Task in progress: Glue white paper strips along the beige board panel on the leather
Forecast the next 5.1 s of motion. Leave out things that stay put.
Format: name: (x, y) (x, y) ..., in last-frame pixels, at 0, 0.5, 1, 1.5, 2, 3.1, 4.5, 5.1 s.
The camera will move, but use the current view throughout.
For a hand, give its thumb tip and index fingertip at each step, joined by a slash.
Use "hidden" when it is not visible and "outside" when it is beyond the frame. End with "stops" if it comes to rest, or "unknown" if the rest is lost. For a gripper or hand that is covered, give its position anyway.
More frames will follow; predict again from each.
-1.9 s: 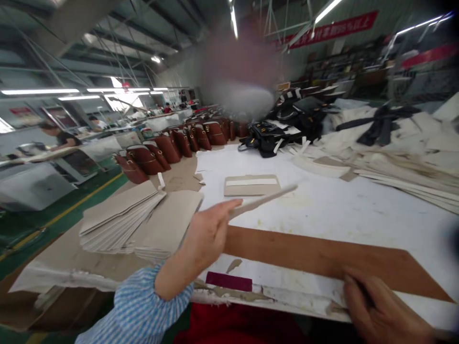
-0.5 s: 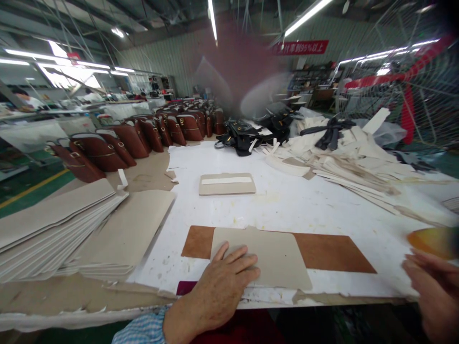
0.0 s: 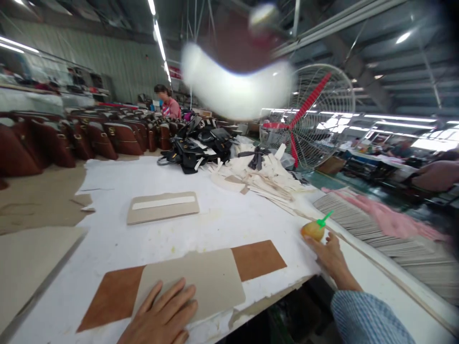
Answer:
glue bottle with green nozzle: (295, 252) (285, 264) (276, 275) (279, 277) (278, 277) (261, 275) (264, 268) (255, 270)
left hand: (181, 327)/(197, 306) (172, 331)/(196, 310) (188, 335)/(199, 315) (186, 338)/(197, 316) outside/(187, 322) outside/(188, 323) stops

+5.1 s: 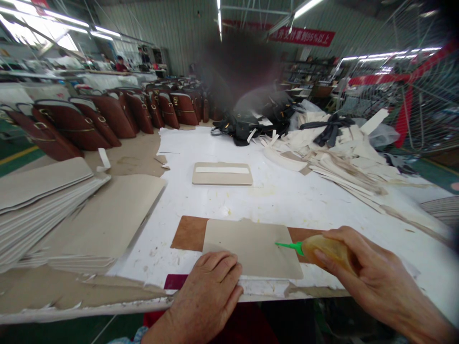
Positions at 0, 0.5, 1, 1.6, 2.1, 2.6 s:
glue bottle with green nozzle: (326, 253) (335, 255) (301, 252) (259, 249) stops
left hand: (241, 285)/(245, 271) (241, 285)/(245, 272) (205, 265)/(214, 263) (209, 267)/(213, 263) stops

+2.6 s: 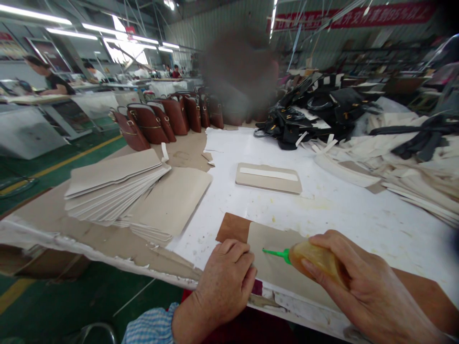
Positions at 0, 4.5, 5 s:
white paper strip: hidden (374, 175) (314, 264)
right hand: (305, 261)/(305, 254) (358, 173)/(357, 186) unknown

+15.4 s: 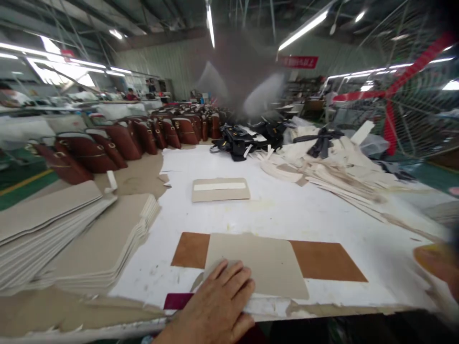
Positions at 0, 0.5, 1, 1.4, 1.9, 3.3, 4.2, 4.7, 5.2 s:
glue bottle with green nozzle: hidden (352, 278) (348, 270) (353, 272) (338, 267) (325, 261) (332, 268) (327, 265) hidden
left hand: (254, 320)/(256, 287) (259, 320)/(257, 285) (260, 320)/(258, 284) (260, 322)/(258, 284) (260, 320)/(258, 283) (261, 321)/(258, 284) (261, 320)/(258, 284) (260, 321)/(258, 284) (209, 283)/(216, 280)

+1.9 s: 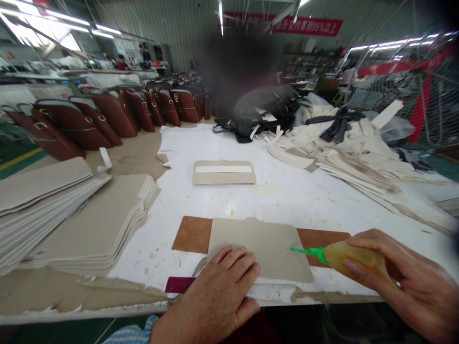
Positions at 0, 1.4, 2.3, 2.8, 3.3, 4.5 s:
glue bottle with green nozzle: (353, 261) (342, 256) (348, 263) (340, 258) hidden (261, 247)
left hand: (262, 306)/(261, 270) (263, 306)/(261, 270) (263, 305)/(261, 271) (262, 307)/(261, 271) (210, 268)/(217, 265) (217, 270)/(220, 266)
right hand: (344, 260)/(343, 251) (333, 258)/(327, 250) (338, 263)/(337, 254) (333, 259)/(334, 249) unknown

